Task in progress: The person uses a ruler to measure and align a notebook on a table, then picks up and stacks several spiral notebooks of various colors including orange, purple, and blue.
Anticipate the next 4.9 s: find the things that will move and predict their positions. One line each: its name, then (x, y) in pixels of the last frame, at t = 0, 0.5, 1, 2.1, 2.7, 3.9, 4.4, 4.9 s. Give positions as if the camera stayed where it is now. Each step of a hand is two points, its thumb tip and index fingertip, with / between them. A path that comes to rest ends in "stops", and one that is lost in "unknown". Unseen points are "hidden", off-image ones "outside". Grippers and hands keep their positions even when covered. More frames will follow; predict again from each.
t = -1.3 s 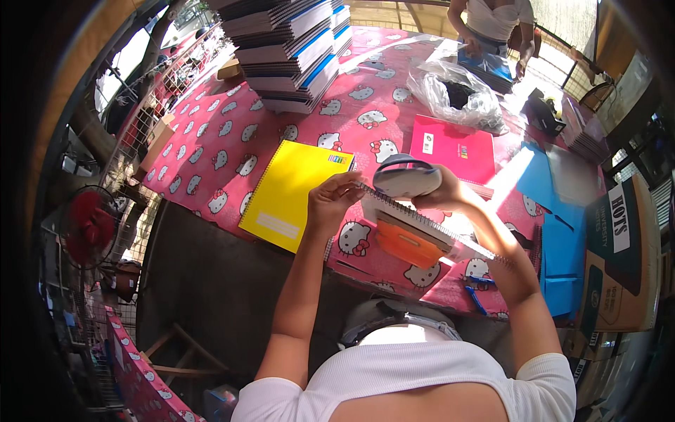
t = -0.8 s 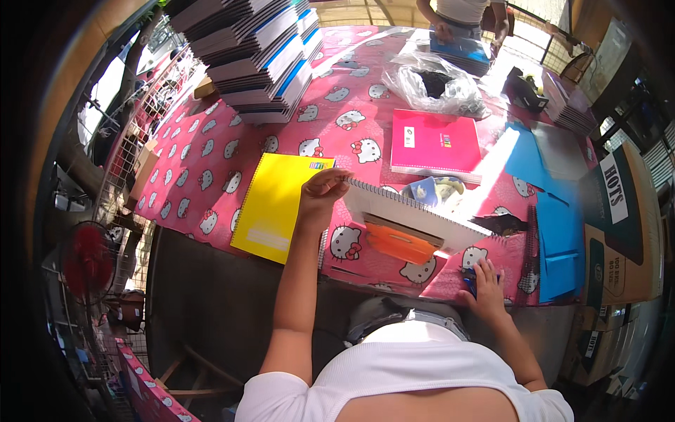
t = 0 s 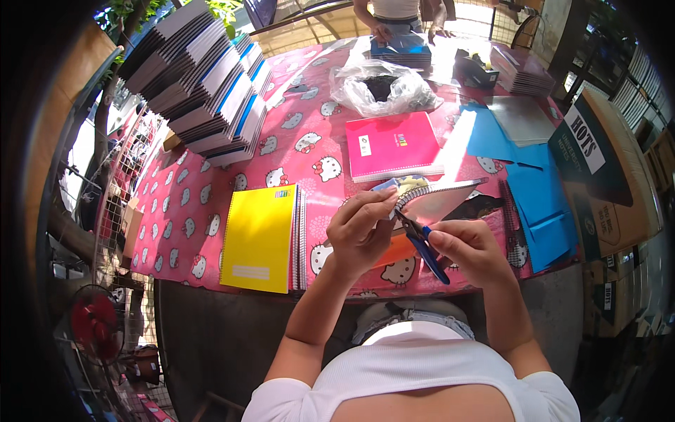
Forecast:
white spiral notebook: (435, 200) (211, 229) (265, 236) stops
blue-handled pliers: (421, 242) (456, 260) stops
left hand: (393, 207)/(394, 198) (97, 219)/(111, 222) (304, 193)/(295, 176) (385, 249)/(392, 224) (381, 247)/(389, 228) (391, 231)/(387, 210) (355, 161)/(356, 162) (356, 159)/(356, 161)
right hand: (429, 236)/(417, 229) (452, 246)/(457, 229) (359, 181)/(354, 178) (358, 174)/(352, 172) (361, 171)/(354, 168) (362, 167)/(352, 168) (363, 165)/(352, 160) (364, 165)/(355, 154)

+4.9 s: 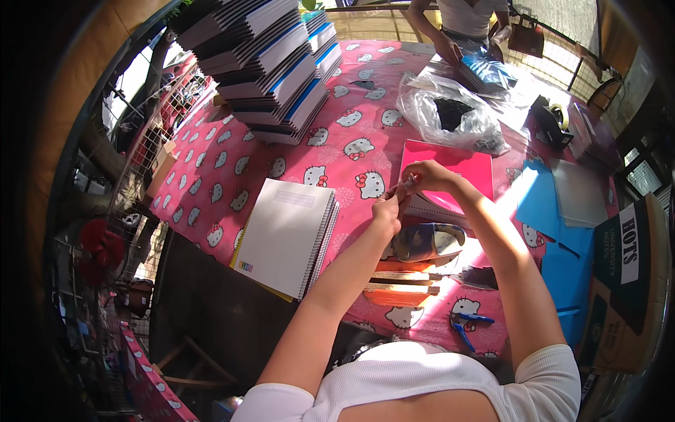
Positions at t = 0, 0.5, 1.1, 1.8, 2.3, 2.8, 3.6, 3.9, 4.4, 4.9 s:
pink notebook: (450, 177) (449, 176) (437, 132) (436, 177) (424, 256) (395, 279) (402, 281) (402, 281) (394, 283) (397, 293)
black spiral coil: hidden hidden hidden hidden hidden hidden (484, 286) (479, 295) (471, 301) (496, 336)
left hand: (401, 183)/(401, 185) (400, 185)/(399, 185) (409, 178)/(385, 149) (401, 171)/(396, 162) (363, 257)/(355, 241) (434, 306)/(446, 275) (453, 299)/(451, 289) (452, 299)/(451, 289) (445, 307)/(450, 298) (443, 317)/(443, 305)
right hand: (408, 194)/(402, 179) (407, 192)/(401, 179) (443, 152)/(429, 124) (476, 197)/(485, 175) (460, 273)/(468, 261) (463, 294)/(472, 285) (486, 301)/(490, 289) (482, 301)/(483, 289) (473, 313)/(477, 296) (455, 252)/(456, 228)

